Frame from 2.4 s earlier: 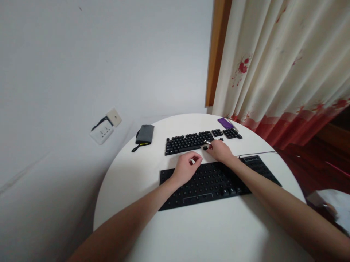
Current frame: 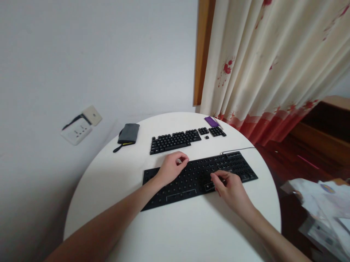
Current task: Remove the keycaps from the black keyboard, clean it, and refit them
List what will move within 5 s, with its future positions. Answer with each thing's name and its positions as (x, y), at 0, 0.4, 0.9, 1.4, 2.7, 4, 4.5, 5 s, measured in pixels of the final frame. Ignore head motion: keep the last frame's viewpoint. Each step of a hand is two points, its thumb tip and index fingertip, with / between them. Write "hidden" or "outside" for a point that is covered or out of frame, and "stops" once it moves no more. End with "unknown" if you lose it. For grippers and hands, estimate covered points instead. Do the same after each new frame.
metal wire keycap puller: (221, 178) (217, 176) (215, 154) (198, 151) (194, 156) (199, 139) (196, 138) (216, 129)
black keycap: (208, 187) (207, 187) (201, 160) (185, 156) (188, 156) (195, 145) (194, 144) (192, 144)
left hand: (188, 160)/(189, 162) (188, 162)/(189, 163) (186, 155)/(190, 154) (187, 156)/(189, 153) (188, 159)/(188, 155) (179, 149)/(184, 156) stops
right hand: (211, 175)/(212, 185) (208, 174)/(210, 185) (209, 149)/(208, 157) (190, 149)/(189, 155) (190, 159)/(188, 158) (197, 147)/(199, 147) (196, 146)/(196, 146) (213, 132)/(208, 137)

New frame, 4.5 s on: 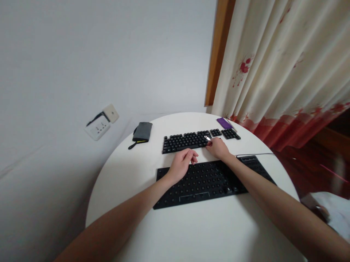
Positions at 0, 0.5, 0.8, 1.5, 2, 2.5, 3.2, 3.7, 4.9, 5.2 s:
metal wire keycap puller: (208, 139) (232, 131) (242, 172) (238, 178) (242, 179) (229, 150) (213, 157) (211, 156) (218, 143) (214, 144)
black keycap: hidden hidden hidden (229, 190) (230, 189) (212, 154) (202, 161) (196, 157) (213, 146) (211, 146)
left hand: (194, 151)/(198, 157) (194, 151)/(198, 158) (195, 151)/(198, 158) (196, 152)/(198, 159) (196, 152)/(199, 159) (197, 153)/(201, 157) (202, 163)/(205, 161) (199, 159)/(202, 155) (196, 154)/(198, 152) (195, 157)/(199, 155)
right hand: (208, 147)/(208, 148) (228, 134)/(222, 139) (241, 164)/(236, 168) (230, 180)/(227, 186) (236, 174)/(233, 182) (223, 144)/(218, 149) (206, 156)/(201, 160) (210, 152)/(206, 156) (216, 147)/(216, 147) (214, 148)/(214, 147)

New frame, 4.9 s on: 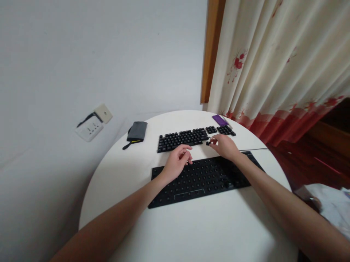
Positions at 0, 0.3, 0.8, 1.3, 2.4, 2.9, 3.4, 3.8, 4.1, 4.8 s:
metal wire keycap puller: (213, 140) (209, 141) (209, 136) (206, 141) (207, 139) (209, 140) (207, 135) (211, 136) (210, 134) (224, 127)
left hand: (190, 153)/(192, 150) (189, 155)/(193, 153) (191, 155)/(194, 157) stops
right hand: (211, 145)/(211, 145) (209, 145)/(209, 145) (209, 142)/(210, 143) (207, 147)/(207, 145) (208, 141)/(210, 143) (209, 146)/(211, 146) (207, 143)/(208, 143) (212, 142)/(213, 143) (211, 140)/(212, 141) (219, 129)/(216, 136)

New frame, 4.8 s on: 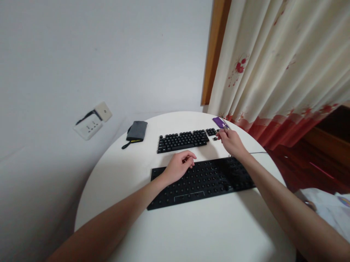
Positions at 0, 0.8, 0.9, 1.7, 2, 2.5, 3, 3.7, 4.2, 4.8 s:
metal wire keycap puller: (225, 130) (246, 183) (242, 180) (251, 172) (218, 147) (209, 154) (206, 156) (215, 150) (204, 158) (205, 156)
black keycap: hidden (231, 188) (231, 188) (233, 180) (203, 152) (197, 159) (197, 159) (195, 154) (196, 157) (198, 158)
left hand: (192, 159)/(196, 160) (193, 159)/(196, 159) (193, 159)/(196, 160) (193, 159)/(196, 160) (193, 155)/(196, 150) (197, 160)/(198, 159) (196, 162)/(199, 159) (194, 156)/(193, 153) (196, 161)/(195, 156) (196, 158)/(195, 155)
right hand: (220, 132)/(216, 138) (240, 173)/(242, 181) (233, 177)/(236, 185) (240, 164)/(242, 172) (209, 144)/(210, 150) (200, 153)/(199, 158) (201, 154)/(199, 159) (210, 148)/(206, 153) (199, 160)/(198, 159) (201, 159)/(202, 159)

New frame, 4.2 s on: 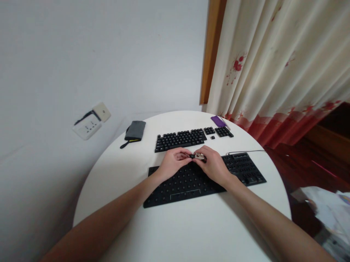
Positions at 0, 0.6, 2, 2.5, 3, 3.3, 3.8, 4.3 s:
metal wire keycap puller: (200, 156) (201, 155) (210, 136) (210, 137) (236, 122) (249, 138) (251, 178) (243, 176)
black keycap: (192, 156) (194, 156) (208, 142) stops
left hand: (192, 160)/(191, 155) (192, 157)/(192, 154) (190, 153)/(191, 158) (189, 153)/(191, 158) (190, 154)/(191, 159) (190, 154)/(192, 159) (190, 155)/(192, 161) (191, 157)/(192, 162)
right hand: (195, 159)/(194, 157) (197, 158)/(198, 157) (209, 144)/(211, 143) (208, 143)/(210, 143) (228, 122)/(223, 131) (244, 132)/(236, 143) (243, 171)/(243, 178) (231, 173)/(232, 180)

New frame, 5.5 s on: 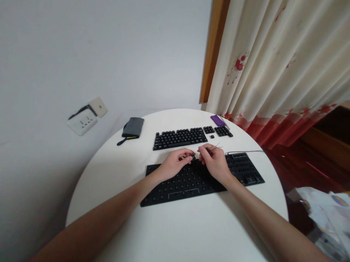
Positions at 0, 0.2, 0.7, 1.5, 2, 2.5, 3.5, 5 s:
metal wire keycap puller: (209, 151) (209, 152) (203, 156) (206, 155) (222, 145) (204, 152) (206, 149) (216, 133)
black keycap: (194, 158) (193, 159) (193, 159) (193, 158) (186, 153) (187, 155) (194, 159) (212, 139)
left hand: (193, 158)/(195, 156) (192, 160)/(194, 158) (194, 162)/(195, 162) (192, 161)/(191, 161) (188, 153)/(189, 152) (190, 156)/(192, 155) (194, 163)/(192, 159) (186, 150)/(192, 156)
right hand: (199, 147)/(198, 154) (198, 150)/(197, 156) (194, 155)/(191, 161) (198, 150)/(196, 157) (217, 138)/(212, 148) (202, 162)/(201, 162) (197, 161)/(199, 161) (214, 141)/(214, 140)

